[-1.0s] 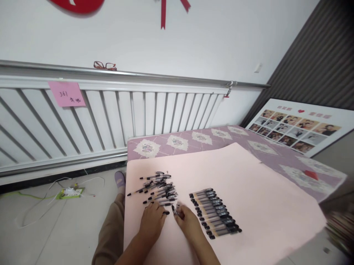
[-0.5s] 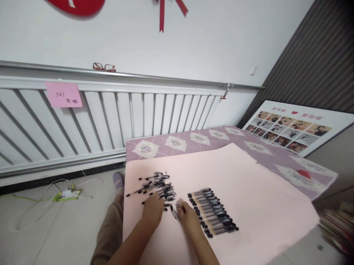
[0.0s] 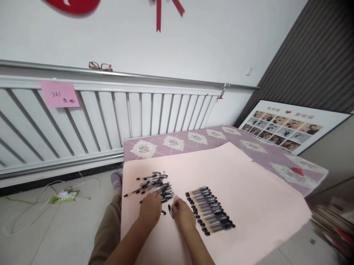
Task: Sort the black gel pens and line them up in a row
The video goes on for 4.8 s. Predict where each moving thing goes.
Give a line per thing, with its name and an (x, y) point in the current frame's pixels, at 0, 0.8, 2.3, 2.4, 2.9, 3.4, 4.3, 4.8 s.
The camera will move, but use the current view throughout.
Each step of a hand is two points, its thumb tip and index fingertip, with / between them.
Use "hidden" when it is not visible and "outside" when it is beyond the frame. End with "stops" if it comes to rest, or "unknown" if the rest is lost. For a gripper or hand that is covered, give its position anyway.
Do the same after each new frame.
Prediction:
black gel pen: (161, 202) (166, 228) (169, 240) (169, 241) (167, 241) (168, 241) (168, 240) (168, 237)
small silver pen tip: hidden (181, 221) (179, 241) (179, 241) (179, 242) (179, 242) (179, 239) (179, 237)
left hand: (159, 202)/(161, 202) (166, 229)/(170, 230) (169, 243)/(173, 243) (169, 244)/(173, 244) (167, 244)/(173, 244) (167, 244)/(172, 244) (167, 244)/(173, 243) (168, 239)/(172, 242)
right hand: (174, 205)/(174, 207) (180, 220)/(180, 219) (178, 242)/(177, 245) (178, 243)/(179, 248) (176, 238)/(178, 249) (181, 241)/(182, 247) (178, 239)/(180, 247) (178, 235)/(177, 236)

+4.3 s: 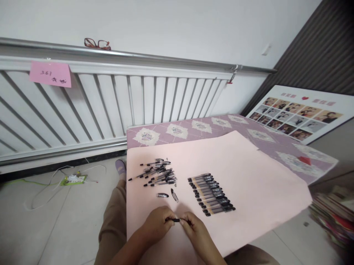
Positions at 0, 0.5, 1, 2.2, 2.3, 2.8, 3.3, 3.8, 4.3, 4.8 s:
black gel pen: (171, 219) (172, 217) (173, 218) (178, 219) (179, 219) (178, 219) (177, 217) (164, 207) (167, 210) (170, 212)
black and clear pen cap: (174, 195) (174, 195) (174, 195) (174, 195) (174, 195) (174, 195) (174, 195) (173, 192) (185, 194) (190, 197)
small silver pen tip: (182, 219) (182, 217) (182, 214) (187, 214) (189, 213) (187, 213) (186, 211) (170, 198) (175, 201) (179, 204)
left hand: (170, 222)/(176, 222) (172, 219)/(175, 221) (174, 221)/(174, 220) (178, 221)/(180, 219) (177, 220)/(182, 224) (176, 225)/(174, 223) (174, 222)/(175, 227) (163, 211)/(164, 212) (166, 215)/(167, 216) (169, 217)/(170, 220)
right hand: (181, 219)/(183, 225) (181, 215)/(180, 216) (182, 215)/(182, 214) (186, 213)/(184, 213) (188, 212)/(185, 211) (187, 212)/(185, 211) (186, 210)/(183, 210) (176, 195)/(173, 191) (183, 194)/(183, 192) (186, 196)/(186, 195)

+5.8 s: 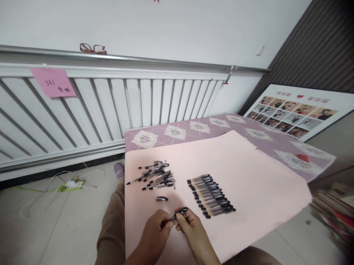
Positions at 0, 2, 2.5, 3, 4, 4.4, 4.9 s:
black gel pen: (172, 219) (222, 224) (220, 223) (219, 222) (223, 219) stops
black and clear pen cap: (181, 212) (234, 218) (231, 219) (231, 219) (233, 216) stops
right hand: (176, 212)/(175, 214) (232, 222)/(238, 213) (229, 225)/(234, 212) (229, 225)/(233, 211) (179, 188)/(177, 190) (176, 187)/(176, 188) (182, 196)/(182, 198)

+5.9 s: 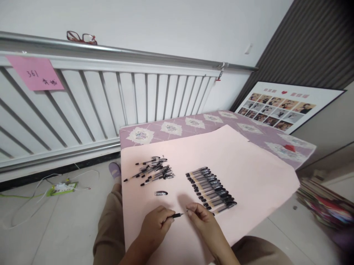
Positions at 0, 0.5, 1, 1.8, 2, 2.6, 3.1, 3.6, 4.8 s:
small silver pen tip: (188, 211) (186, 215) (182, 217) hidden hidden (180, 215) (180, 215) (178, 215) (177, 216)
right hand: (188, 210)/(187, 210) (187, 214)/(186, 215) (183, 217)/(182, 220) (179, 216)/(181, 222) (178, 215)/(180, 222) (180, 215)/(180, 217) (179, 215)/(179, 219) (178, 214)/(178, 218) (177, 211)/(181, 223)

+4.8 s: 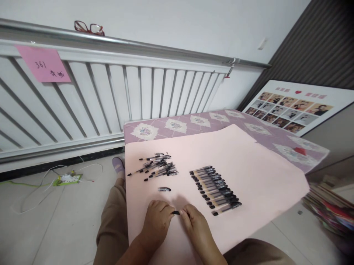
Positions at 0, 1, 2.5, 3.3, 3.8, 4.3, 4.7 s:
black gel pen: (173, 213) (167, 205) (173, 205) (173, 208) (174, 212) (204, 171) (202, 171)
black and clear pen cap: (164, 189) (167, 189) (188, 204) (185, 207) (200, 185) (212, 168) hidden
small silver pen tip: (181, 213) (176, 203) hidden hidden hidden hidden hidden
left hand: (172, 211)/(175, 211) (166, 207)/(171, 203) (168, 208)/(173, 202) (167, 207)/(173, 209) stops
right hand: (181, 209)/(184, 220) (171, 191)/(168, 190) (185, 205)/(182, 200) (181, 209)/(177, 208) (177, 212)/(176, 212) (212, 178)/(207, 177) (212, 174)/(208, 174)

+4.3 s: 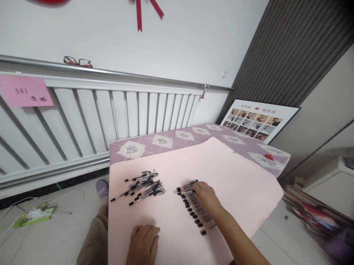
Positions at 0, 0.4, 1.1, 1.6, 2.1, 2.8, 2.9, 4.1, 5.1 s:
black gel pen: hidden hidden (143, 197) (143, 197) (143, 197) (138, 200) (138, 199) (147, 234) (147, 233)
left hand: (154, 235)/(160, 230) (153, 234)/(160, 232) (153, 232)/(160, 233) (152, 232)/(159, 233) (152, 232)/(159, 232) (151, 232)/(158, 226) (150, 232)/(156, 221) (155, 229)/(160, 225) (154, 230)/(160, 229)
right hand: (195, 192)/(191, 192) (196, 187)/(192, 188) (189, 186)/(185, 186) (162, 193)/(160, 192) (156, 193)/(156, 193) (152, 192)/(150, 195) (153, 195)/(151, 196) (164, 190)/(163, 191) (171, 228)/(174, 231)

